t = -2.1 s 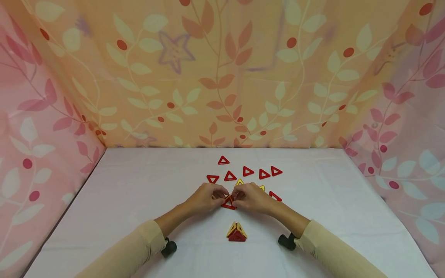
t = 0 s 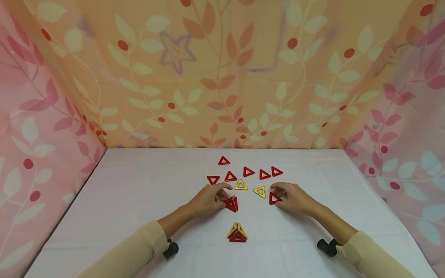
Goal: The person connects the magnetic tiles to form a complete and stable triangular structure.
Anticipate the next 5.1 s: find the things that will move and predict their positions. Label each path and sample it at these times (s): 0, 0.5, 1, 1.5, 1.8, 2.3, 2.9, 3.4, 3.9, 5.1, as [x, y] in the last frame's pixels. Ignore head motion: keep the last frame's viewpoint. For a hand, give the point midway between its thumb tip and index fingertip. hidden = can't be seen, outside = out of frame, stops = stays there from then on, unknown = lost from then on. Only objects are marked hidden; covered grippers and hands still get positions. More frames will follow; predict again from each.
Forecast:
red triangular magnetic tile: [275, 198] [271, 204] [263, 207] [252, 206] [250, 205] [245, 205] [242, 205] [241, 205] [241, 204] [237, 203]
right hand: [272, 198] [269, 204] [260, 207] [249, 206] [248, 205] [243, 205] [241, 204] [239, 204] [239, 202] [235, 203]

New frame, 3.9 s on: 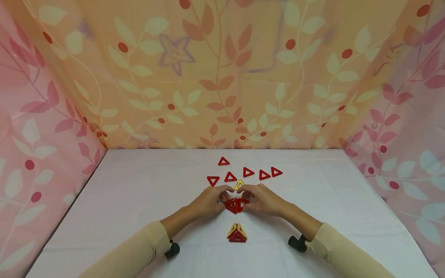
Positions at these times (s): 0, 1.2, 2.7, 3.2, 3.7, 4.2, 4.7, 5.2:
red and yellow magnetic tile pyramid: [232, 205] [232, 205] [234, 209] [235, 214] stops
left hand: [230, 201] [229, 202] [230, 210] [231, 215] [230, 215] [226, 195] [232, 187] [238, 185]
right hand: [239, 202] [234, 203] [236, 210] [238, 214] [240, 214] [258, 189] stops

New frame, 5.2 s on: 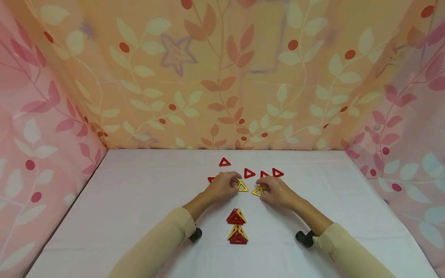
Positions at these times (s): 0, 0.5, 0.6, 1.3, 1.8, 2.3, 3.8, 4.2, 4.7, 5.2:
yellow triangular magnetic tile: [241, 187] [241, 190] [240, 191] [235, 196] [235, 196] [235, 196] [236, 195] [236, 195] [236, 195] hidden
yellow triangular magnetic tile: [258, 192] [257, 191] [256, 192] [249, 196] [243, 196] stops
left hand: [239, 186] [240, 186] [239, 188] [234, 191] [233, 192] [233, 192] [240, 188] stops
right hand: [257, 192] [256, 192] [256, 193] [249, 196] [243, 196] [242, 197] [267, 172] [277, 171] [277, 173] [277, 180]

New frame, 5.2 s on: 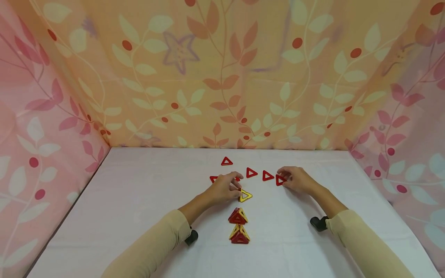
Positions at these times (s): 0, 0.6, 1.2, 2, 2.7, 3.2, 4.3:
red triangular magnetic tile: [280, 180] [270, 188] [255, 188] [248, 188] [248, 187] [247, 189] [243, 191]
right hand: [280, 180] [269, 188] [255, 189] [247, 188] [247, 188] [248, 192] [245, 196]

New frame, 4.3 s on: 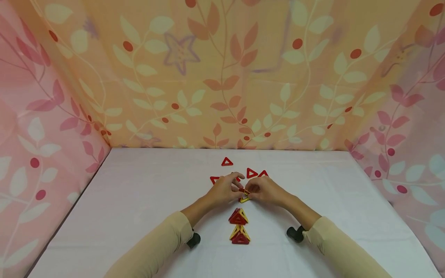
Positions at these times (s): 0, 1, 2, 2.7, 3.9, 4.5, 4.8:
red triangular magnetic tile: [264, 175] [264, 175] [264, 176] [263, 186] [252, 193] stops
right hand: [246, 196] [246, 193] [264, 173] [265, 183] [252, 194] stops

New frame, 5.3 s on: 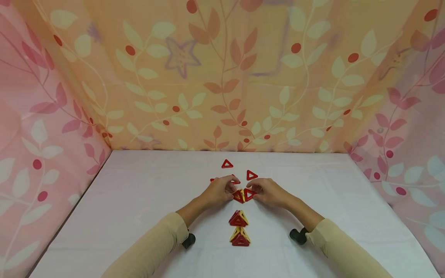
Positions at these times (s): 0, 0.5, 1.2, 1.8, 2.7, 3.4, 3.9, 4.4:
left hand: [236, 191] [236, 191] [236, 192] [236, 192] [236, 193] [236, 194] [235, 199] [234, 202]
right hand: [249, 194] [248, 192] [244, 191] [241, 192] [241, 196] [241, 200] [239, 202] [239, 204]

